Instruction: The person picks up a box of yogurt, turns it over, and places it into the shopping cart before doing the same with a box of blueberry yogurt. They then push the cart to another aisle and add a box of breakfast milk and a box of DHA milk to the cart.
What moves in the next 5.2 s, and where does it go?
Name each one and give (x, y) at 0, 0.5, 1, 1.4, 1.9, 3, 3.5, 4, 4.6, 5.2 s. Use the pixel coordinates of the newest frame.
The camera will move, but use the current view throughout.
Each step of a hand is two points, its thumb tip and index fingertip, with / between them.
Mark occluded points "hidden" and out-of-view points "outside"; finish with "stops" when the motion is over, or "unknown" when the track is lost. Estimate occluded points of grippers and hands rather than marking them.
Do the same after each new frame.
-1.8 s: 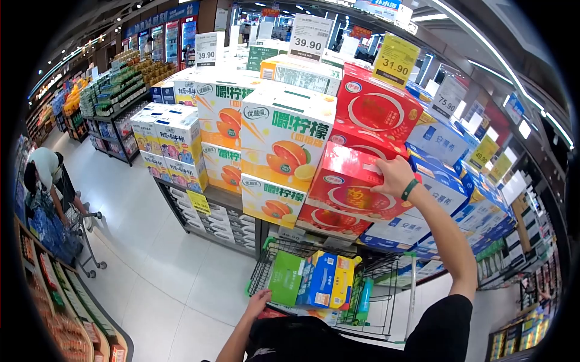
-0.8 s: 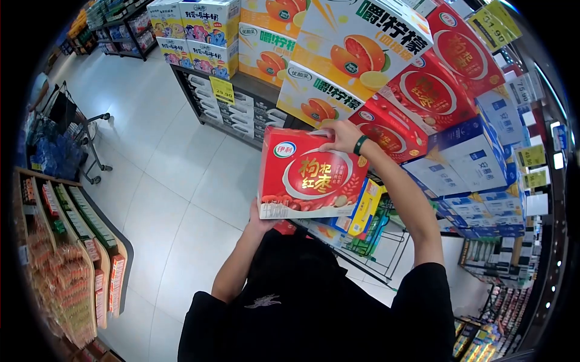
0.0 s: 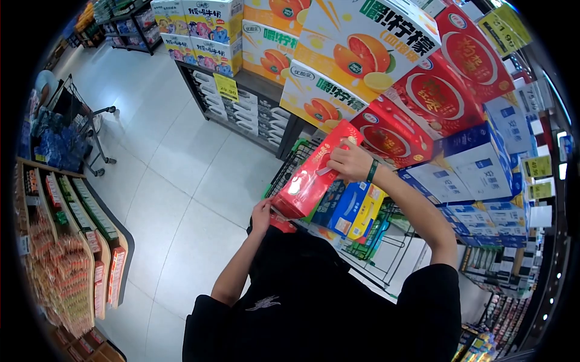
red goji and jujube milk box: (316, 170) (336, 193) (339, 194) (344, 196) (338, 200) (231, 202) (191, 171) (161, 141) (138, 111) (127, 89)
wire shopping cart with green trim: (349, 222) (349, 222) (360, 215) (349, 218) (350, 221) (285, 217) (249, 199) (216, 176) (189, 153) (157, 132)
left hand: (267, 200)/(271, 197) (311, 207)/(312, 201) (323, 219)/(317, 204) (335, 226)/(323, 201) (326, 230)/(314, 205) (239, 241)/(220, 217) (195, 216)/(179, 190) (158, 185)/(148, 157) (131, 148)/(126, 121) (116, 120)/(117, 95)
right hand: (336, 178)/(332, 168) (349, 199)/(347, 198) (405, 209)/(410, 202) (421, 254)/(421, 259) (415, 257)/(415, 263) (362, 256)/(379, 252) (338, 248)/(350, 247) (301, 232)/(309, 235) (247, 206)/(262, 210) (181, 189)/(191, 197)

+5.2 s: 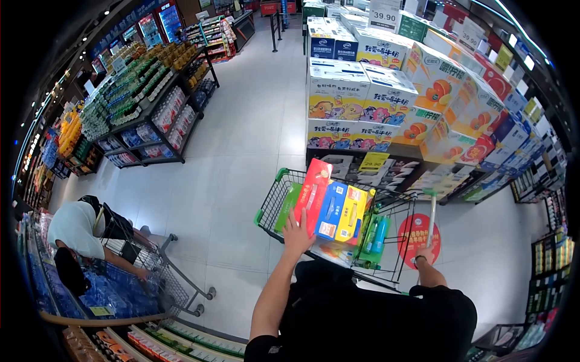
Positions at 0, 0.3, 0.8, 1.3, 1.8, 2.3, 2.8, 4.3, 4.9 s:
red goji and jujube milk box: (313, 196) (285, 185) (257, 164) (241, 139) (230, 118) (231, 100) (240, 85) (271, 67) (255, 37)
white DHA milk box: hidden hidden (310, 35) (310, 35) (310, 35) (310, 35) (310, 35) (315, 31) (275, 40)
wire shopping cart with green trim: (343, 226) (320, 217) (287, 193) (261, 168) (239, 149) (244, 136) (254, 133) (236, 13) (236, 13)
left hand: (314, 235)/(302, 207) (286, 227)/(277, 198) (257, 212)/(254, 181) (236, 184)/(240, 156) (223, 155)/(234, 131) (216, 135)/(233, 114) (224, 115)/(240, 101) (252, 88)/(271, 84) (258, 49)/(270, 52)
right hand: (420, 248)/(431, 247) (404, 257)/(412, 259) (375, 257)/(384, 259) (338, 251)/(352, 255) (285, 240)/(294, 250) (258, 226)/(260, 233) (250, 210)/(251, 217) (312, 25)/(324, 22) (263, 21)/(274, 18)

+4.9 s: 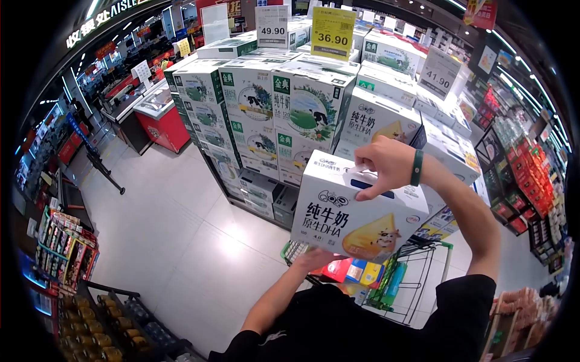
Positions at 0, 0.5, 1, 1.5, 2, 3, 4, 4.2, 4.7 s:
red goji and jujube milk box: (337, 269) (337, 269) (337, 269) (337, 269) (337, 269) (337, 269) (337, 269) (351, 239) (349, 242)
white DHA milk box: (359, 208) (336, 234) (320, 243) (293, 230) (297, 237) (302, 213) (323, 232) (328, 230) (332, 228)
wire shopping cart with green trim: (376, 276) (376, 276) (376, 276) (376, 276) (376, 276) (376, 276) (376, 276) (376, 276) (376, 261)
left hand: (326, 251)/(340, 231) (313, 291)/(322, 256) (314, 284)/(320, 253) (309, 265)/(292, 240) (305, 257)/(289, 239) (281, 257)/(282, 245) (290, 256)/(298, 250) (305, 255)/(310, 250) (335, 243)/(322, 220)
right hand: (361, 200)/(370, 169) (327, 187)/(334, 169) (289, 186)/(311, 166) (325, 212)/(318, 179) (341, 200)/(323, 189) (331, 209)/(319, 198) (324, 238)/(324, 234) (355, 225)/(355, 220) (444, 274)/(452, 274)

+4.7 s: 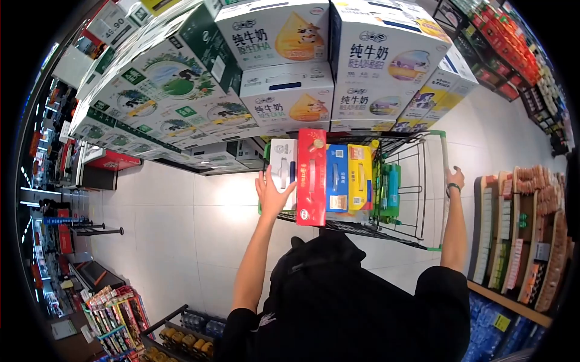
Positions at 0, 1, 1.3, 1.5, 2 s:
red goji and jujube milk box: (312, 177) (296, 185) (280, 201) (267, 215) (225, 238)
white DHA milk box: (284, 172) (270, 178) (254, 194) (241, 211) (205, 242)
wire shopping cart with green trim: (353, 186) (353, 197) (340, 212) (324, 227) (278, 253)
left hand: (296, 186)/(270, 168) (283, 196)/(254, 185) (268, 212)/(241, 203) (259, 236)/(237, 230) (240, 287)/(226, 284)
right hand: (445, 169)/(454, 167) (428, 203)/(438, 201) (419, 208)/(430, 204) (413, 210)/(415, 210) (382, 202)/(379, 205)

